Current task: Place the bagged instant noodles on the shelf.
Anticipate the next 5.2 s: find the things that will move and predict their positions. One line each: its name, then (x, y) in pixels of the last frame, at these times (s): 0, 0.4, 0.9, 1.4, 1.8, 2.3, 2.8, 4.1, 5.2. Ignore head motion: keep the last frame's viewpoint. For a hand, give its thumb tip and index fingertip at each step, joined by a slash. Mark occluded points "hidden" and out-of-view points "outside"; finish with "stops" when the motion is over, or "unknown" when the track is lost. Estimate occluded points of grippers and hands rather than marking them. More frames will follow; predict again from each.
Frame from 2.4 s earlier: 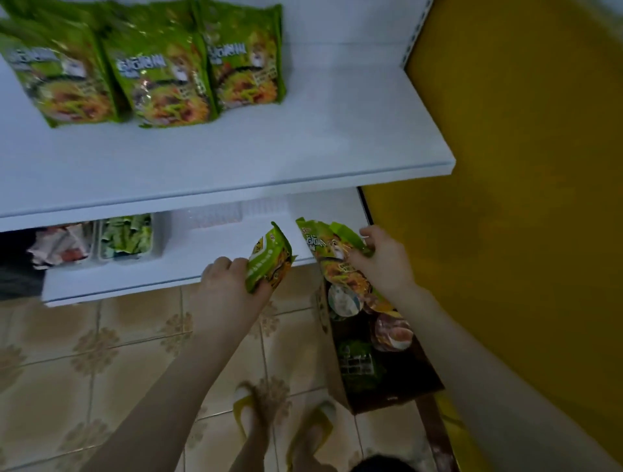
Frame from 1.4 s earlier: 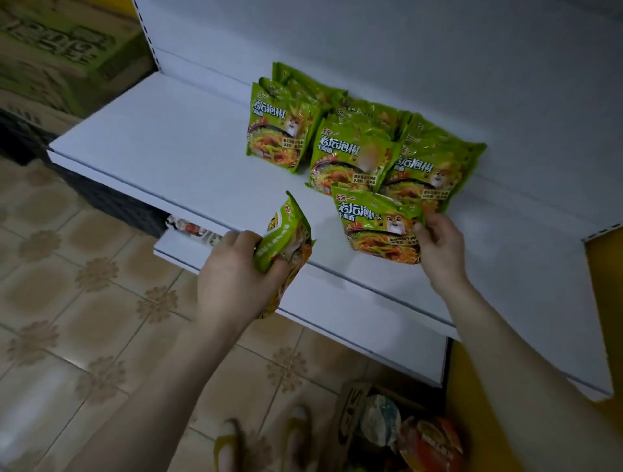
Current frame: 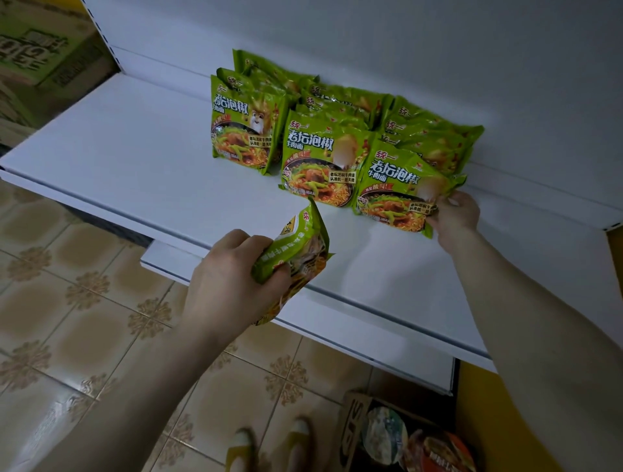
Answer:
green instant noodle bag: (294, 255) (309, 243) (306, 223) (290, 195) (271, 190) (231, 172) (228, 148) stops
left hand: (287, 263)/(278, 253) (303, 247)/(292, 234) (298, 211)/(286, 178) (270, 232)/(216, 163) (239, 215)/(219, 178) (209, 222)/(192, 190) (221, 232)/(218, 228) (282, 297)/(288, 284) outside
right hand: (439, 197)/(441, 194) (439, 214)/(440, 220) (331, 203)/(329, 175) (340, 155)/(335, 144) (313, 213)/(312, 186) (264, 192)/(262, 182) (249, 166)/(255, 166) (331, 235)/(339, 229) outside

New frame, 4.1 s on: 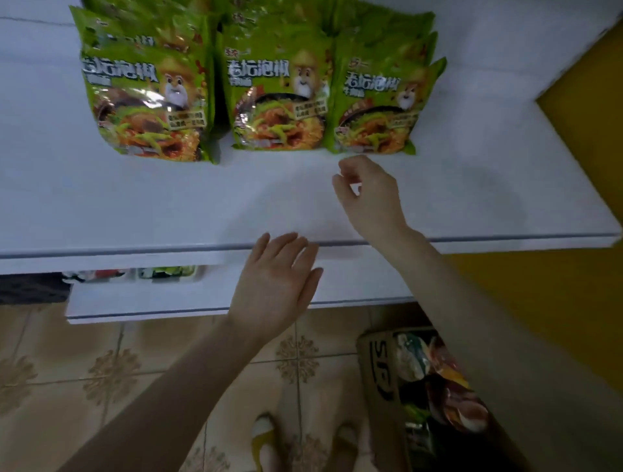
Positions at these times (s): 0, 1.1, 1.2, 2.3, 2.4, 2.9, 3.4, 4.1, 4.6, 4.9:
green instant noodle bag: hidden hidden hidden (428, 455) (434, 455) outside outside outside (349, 325) (246, 269)
green instant noodle bag: (421, 440) (421, 440) (421, 440) (412, 431) (416, 436) (467, 453) outside outside outside outside
left hand: (314, 265)/(307, 251) (456, 440)/(447, 425) (442, 435)/(432, 423) (417, 425)/(414, 425) (420, 427)/(418, 426) (456, 432)/(462, 434) (539, 459)/(533, 446) outside (99, 421)/(95, 407) outside
right hand: (337, 175)/(340, 166) (491, 456)/(490, 463) (476, 454)/(475, 458) (443, 451)/(441, 452) (445, 455)/(442, 452) outside outside outside (411, 293)/(404, 273) (283, 218)/(282, 202)

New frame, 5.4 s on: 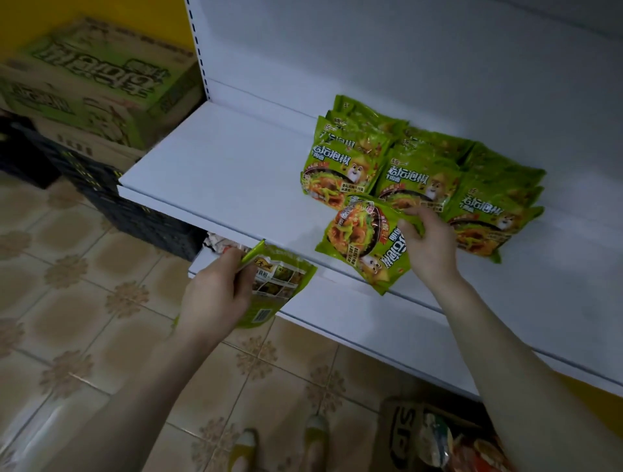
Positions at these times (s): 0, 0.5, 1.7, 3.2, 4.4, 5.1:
green instant noodle bag: (370, 240) (396, 223) (397, 207) stops
green instant noodle bag: (270, 284) (313, 281) (330, 283) (408, 247) (463, 271) (479, 231)
left hand: (254, 261)/(242, 272) (295, 266)/(291, 273) (320, 269)/(310, 272) (405, 262)/(395, 252) (442, 282)/(426, 260) (462, 304)/(424, 277)
right hand: (403, 219)/(403, 209) (417, 217)/(422, 202) (407, 198)/(408, 170) (402, 208)/(393, 231) (484, 279)/(483, 260) (493, 224)/(501, 212)

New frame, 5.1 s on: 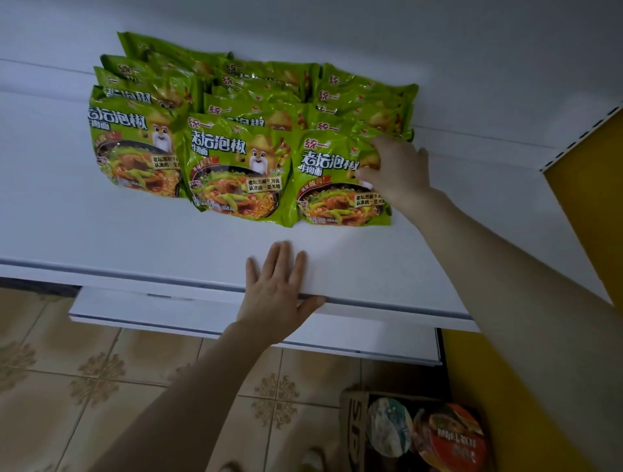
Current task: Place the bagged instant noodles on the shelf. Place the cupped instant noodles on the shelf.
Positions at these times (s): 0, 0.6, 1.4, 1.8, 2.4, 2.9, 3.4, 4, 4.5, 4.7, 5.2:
green instant noodle bag: (341, 180) (338, 184) (342, 193) stops
left hand: (327, 287)/(299, 257) (324, 295)/(302, 246) (333, 328)/(318, 329) (400, 467)/(374, 464) outside outside outside outside/(399, 470) outside/(403, 466) outside/(410, 470) outside/(414, 468)
right hand: (358, 167)/(367, 148) (352, 169)/(368, 139) (376, 180)/(374, 176) (540, 384)/(541, 366) outside outside outside outside outside outside outside

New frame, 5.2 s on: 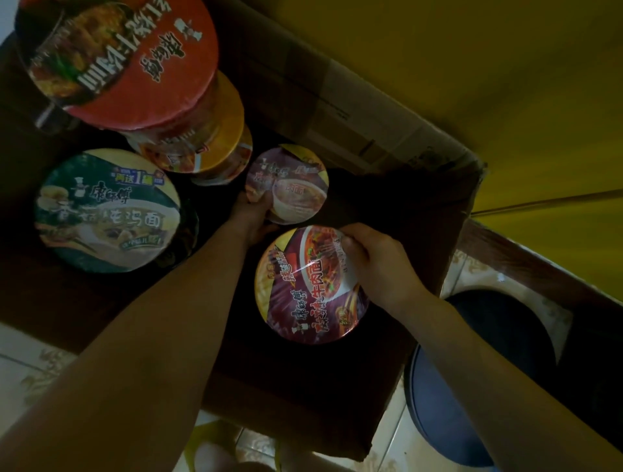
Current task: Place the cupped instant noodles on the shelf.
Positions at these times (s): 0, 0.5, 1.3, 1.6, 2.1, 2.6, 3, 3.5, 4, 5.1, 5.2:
purple instant noodle cup: (312, 284) (306, 308) outside hidden hidden hidden hidden hidden hidden hidden hidden
purple instant noodle cup: (287, 184) (292, 189) (342, 57) hidden hidden hidden hidden hidden hidden hidden hidden
left hand: (273, 191)/(265, 189) (274, 188)/(268, 186) (252, 59)/(252, 71) unknown

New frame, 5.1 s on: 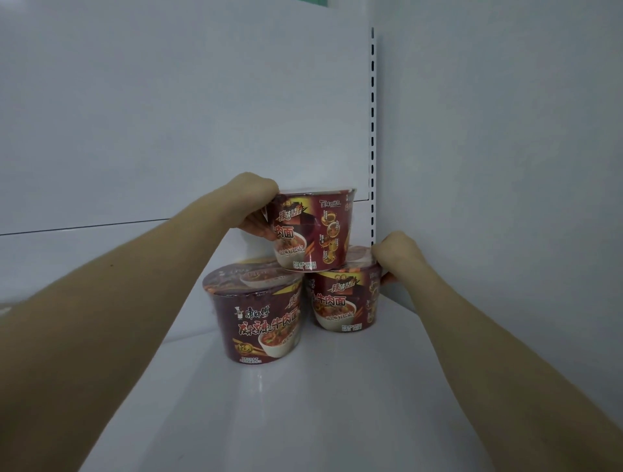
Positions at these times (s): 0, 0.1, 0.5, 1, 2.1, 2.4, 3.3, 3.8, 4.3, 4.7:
purple instant noodle cup: (345, 292) (343, 292) (346, 293) (347, 293) (333, 315) (333, 315) hidden hidden hidden hidden
right hand: (378, 252)/(374, 262) (377, 252)/(373, 262) (379, 251)/(378, 263) (379, 248)/(380, 261) outside unknown

